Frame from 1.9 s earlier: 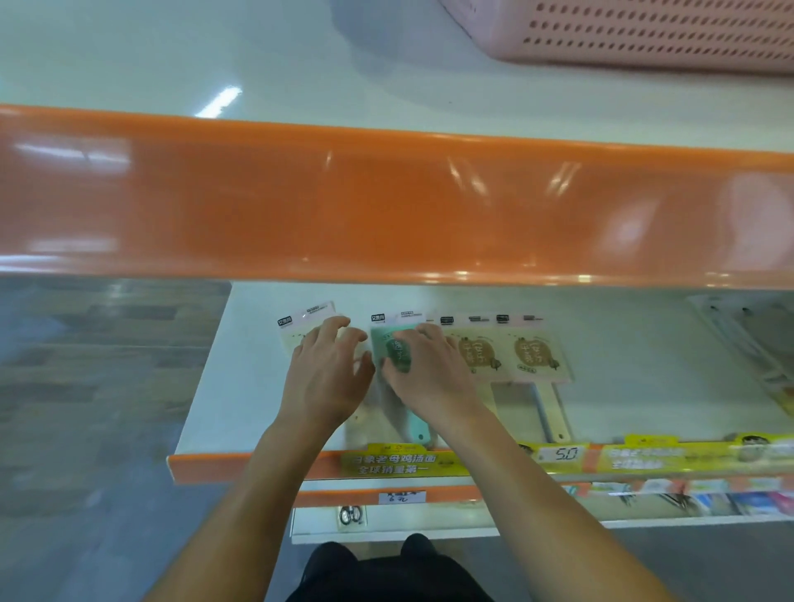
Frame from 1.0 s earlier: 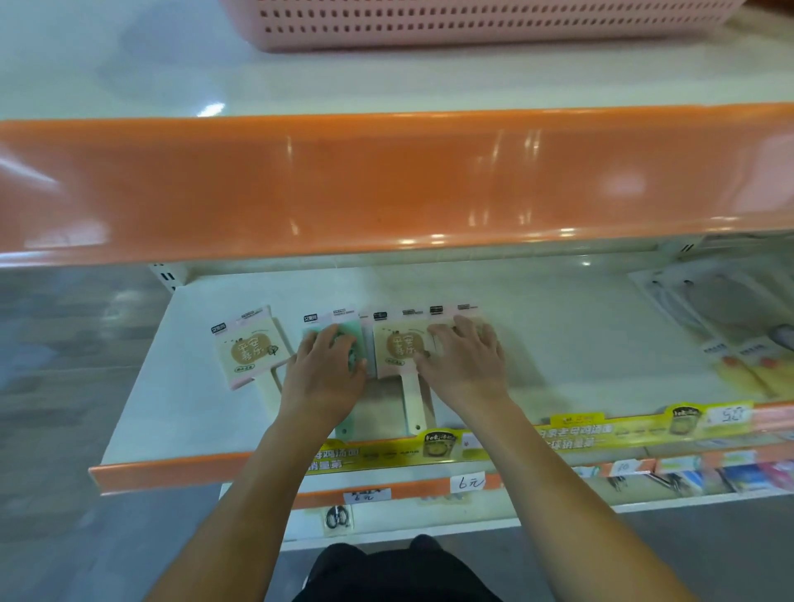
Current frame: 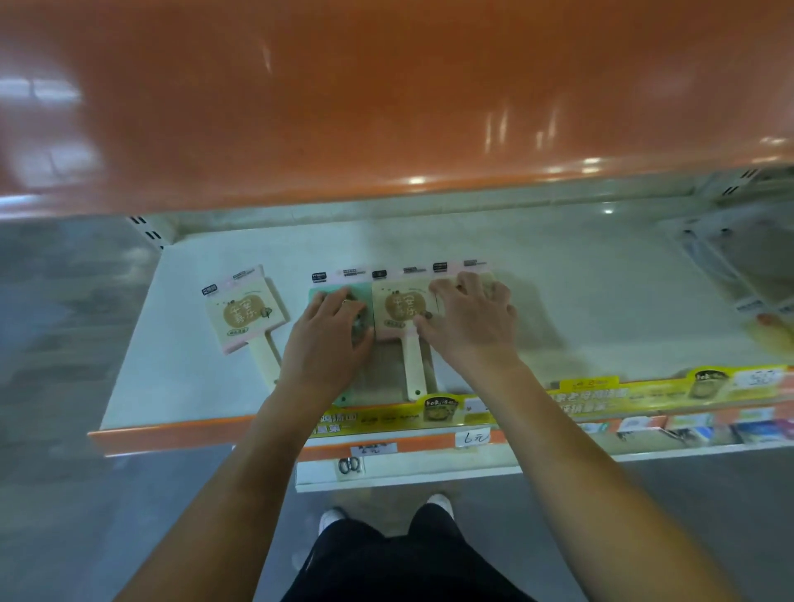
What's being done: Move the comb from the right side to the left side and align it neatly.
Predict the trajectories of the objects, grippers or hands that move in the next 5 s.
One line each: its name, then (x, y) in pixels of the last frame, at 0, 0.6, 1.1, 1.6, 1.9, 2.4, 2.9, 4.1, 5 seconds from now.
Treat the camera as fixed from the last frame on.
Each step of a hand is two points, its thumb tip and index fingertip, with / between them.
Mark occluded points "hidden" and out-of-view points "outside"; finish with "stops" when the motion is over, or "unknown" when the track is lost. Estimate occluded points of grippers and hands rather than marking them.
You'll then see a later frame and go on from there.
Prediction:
cream square paddle comb: (248, 319) (248, 319) (248, 319) (248, 319) (248, 319) (246, 324) (236, 324) (406, 303) (408, 311)
left hand: (370, 327)/(358, 304) (382, 341)/(358, 307) (382, 338)/(360, 309) (329, 331)/(318, 297) (237, 349)/(221, 320) (179, 358)/(166, 330) (161, 351)/(153, 326) (350, 310)/(344, 289) (383, 332)/(383, 292)
right hand: (417, 314)/(435, 287) (431, 332)/(436, 288) (431, 330)/(437, 286) (379, 306)/(382, 270) (273, 326)/(278, 294) (209, 350)/(222, 319) (198, 349)/(215, 322) (376, 305)/(399, 286) (439, 338)/(428, 300)

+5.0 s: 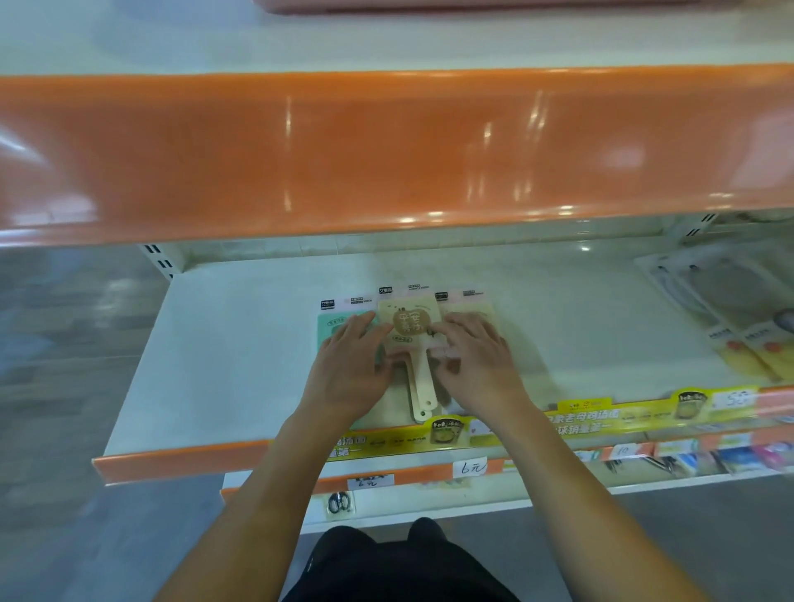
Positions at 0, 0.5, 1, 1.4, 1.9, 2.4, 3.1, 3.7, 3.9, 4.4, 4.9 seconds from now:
left hand: (391, 357)/(390, 319) (392, 354)/(387, 331) (389, 358)/(386, 332) (385, 358)/(379, 326) (386, 359)/(378, 326) (433, 366)/(433, 332) (623, 485)/(627, 440) outside outside (765, 404)/(758, 371) (738, 356)/(722, 326)
right hand: (443, 363)/(433, 327) (434, 360)/(433, 338) (446, 361)/(439, 332) (461, 356)/(459, 328) (462, 357)/(459, 327) (473, 367)/(470, 339) (652, 509)/(666, 469) outside outside outside/(790, 402) (771, 355)/(780, 327)

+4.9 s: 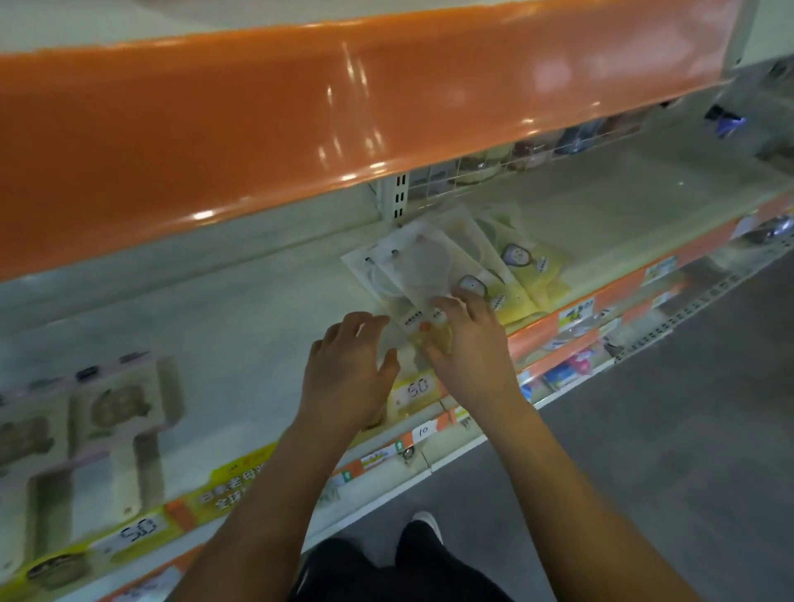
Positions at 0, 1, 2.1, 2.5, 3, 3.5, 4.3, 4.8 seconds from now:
oval mirror comb in yellow packet: (444, 283) (438, 300) (243, 362) (228, 383) (215, 391) (227, 390) stops
left hand: (390, 352)/(383, 321) (395, 338)/(376, 317) (173, 390)/(162, 365) (143, 409)/(137, 380) (186, 407)/(178, 371) (221, 404)/(231, 385) (295, 355)/(289, 330) (419, 331)/(411, 298)
right hand: (426, 338)/(433, 306) (422, 310)/(414, 286) (226, 369)/(222, 342) (195, 397)/(206, 363) (222, 393)/(219, 356) (235, 401)/(228, 383) (331, 351)/(327, 333) (446, 312)/(453, 283)

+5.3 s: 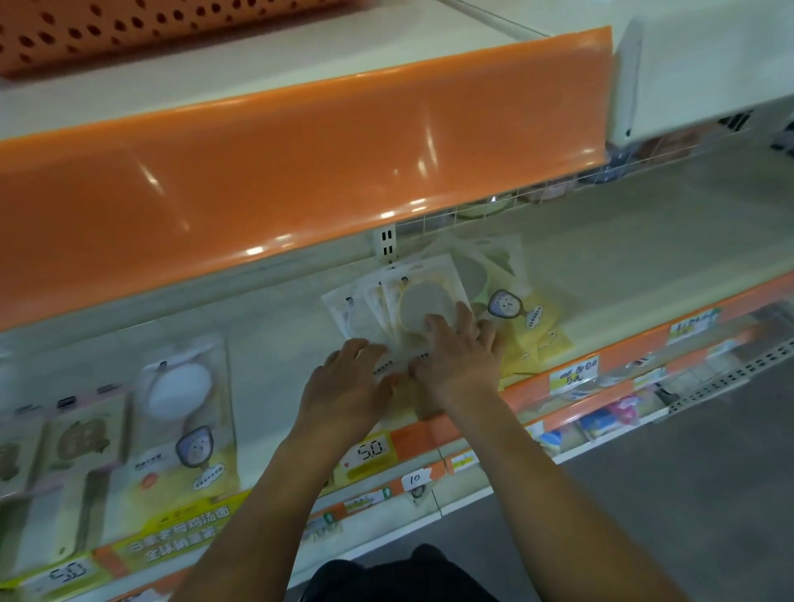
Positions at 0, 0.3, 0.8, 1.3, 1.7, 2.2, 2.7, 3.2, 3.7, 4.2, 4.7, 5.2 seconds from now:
oval mirror comb in yellow packet: (437, 331) (437, 330) (447, 328) (313, 353) (262, 383) (272, 388) (271, 393) (273, 394) (263, 399) (271, 396) stops
oval mirror comb in yellow packet: hidden hidden hidden (433, 326) (433, 326) (433, 326) (433, 326) (433, 326) (433, 326) (433, 326) (425, 328) (416, 331)
left hand: (393, 371)/(388, 341) (396, 373)/(390, 344) (374, 379)/(367, 352) (270, 395)/(267, 364) (187, 427)/(184, 393) (185, 433)/(188, 403) (245, 429)/(251, 400) (246, 439)/(251, 413) (239, 443)/(241, 413) (312, 417)/(313, 377) (385, 375)/(378, 342) (395, 373)/(378, 345)
right hand: (415, 356)/(427, 315) (429, 346)/(429, 313) (444, 347)/(438, 325) (310, 364)/(301, 342) (258, 386)/(248, 362) (252, 404)/(264, 378) (259, 416)/(260, 395) (259, 419)/(264, 401) (256, 429)/(264, 398) (332, 411)/(334, 382) (399, 353)/(412, 313) (402, 353)/(406, 325)

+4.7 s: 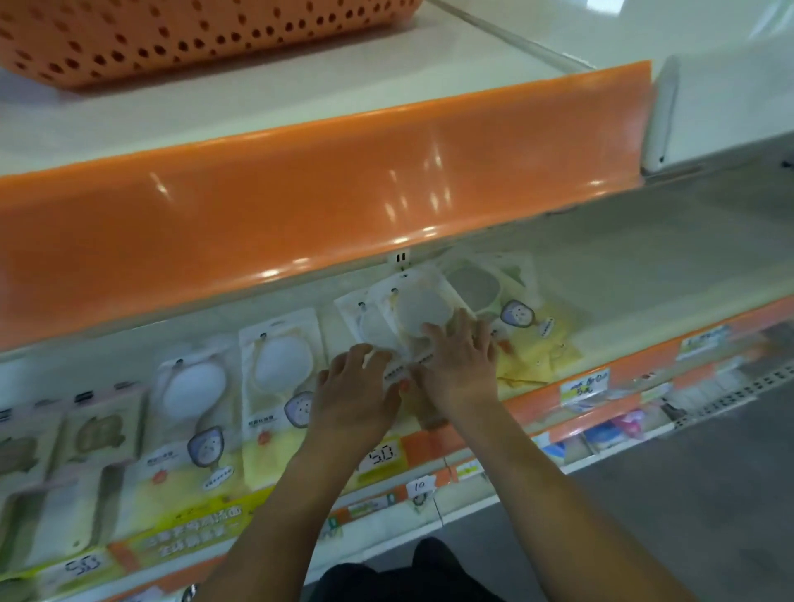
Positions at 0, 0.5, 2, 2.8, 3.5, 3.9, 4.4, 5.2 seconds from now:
oval mirror comb in yellow packet: (437, 335) (427, 338) (192, 417) (184, 428) stops
left hand: (398, 381)/(391, 347) (408, 379)/(391, 351) (130, 463)/(130, 436) (146, 455)/(153, 427) (148, 475)/(156, 438) (144, 466)/(155, 426) (165, 465)/(180, 429) (375, 379)/(372, 344)
right hand: (411, 360)/(425, 320) (414, 359)/(419, 332) (158, 426)/(172, 405) (169, 441)/(177, 414) (186, 456)/(191, 422) (188, 458)/(188, 422) (212, 456)/(224, 424) (400, 372)/(404, 352)

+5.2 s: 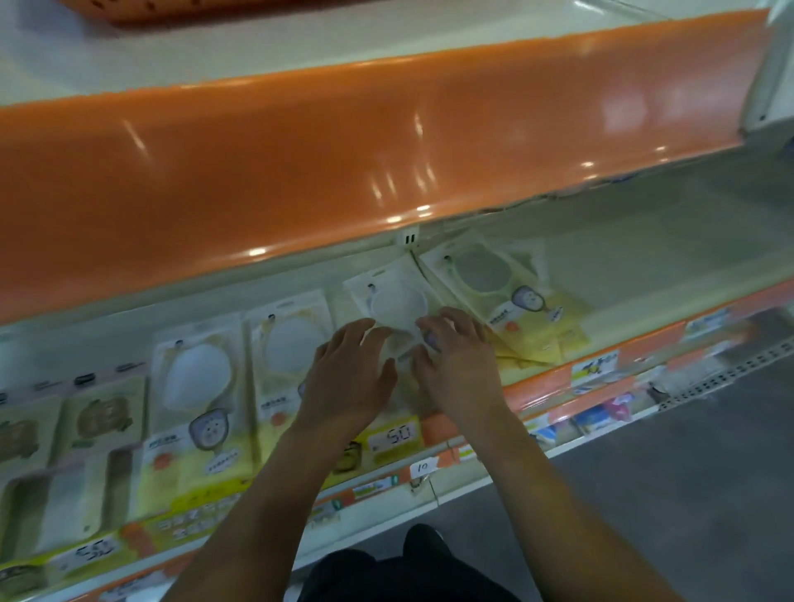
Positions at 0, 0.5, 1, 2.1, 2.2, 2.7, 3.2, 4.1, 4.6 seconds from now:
green oval mirror comb in packet: (505, 295) (501, 300) (502, 304) (393, 337) (372, 338) (295, 368) (292, 377) stops
left hand: (393, 359)/(388, 325) (447, 340)/(438, 311) (449, 335)/(439, 307) (347, 379)/(334, 349) (325, 385)/(312, 353) (238, 397)/(235, 367) (221, 406)/(227, 385) stops
right hand: (418, 353)/(419, 333) (473, 316)/(474, 277) (489, 314)/(485, 291) (376, 335)/(378, 318) (353, 341)/(357, 323) (272, 368)/(283, 348) (259, 382)/(281, 362) (262, 394)/(278, 366) (262, 393)/(278, 364)

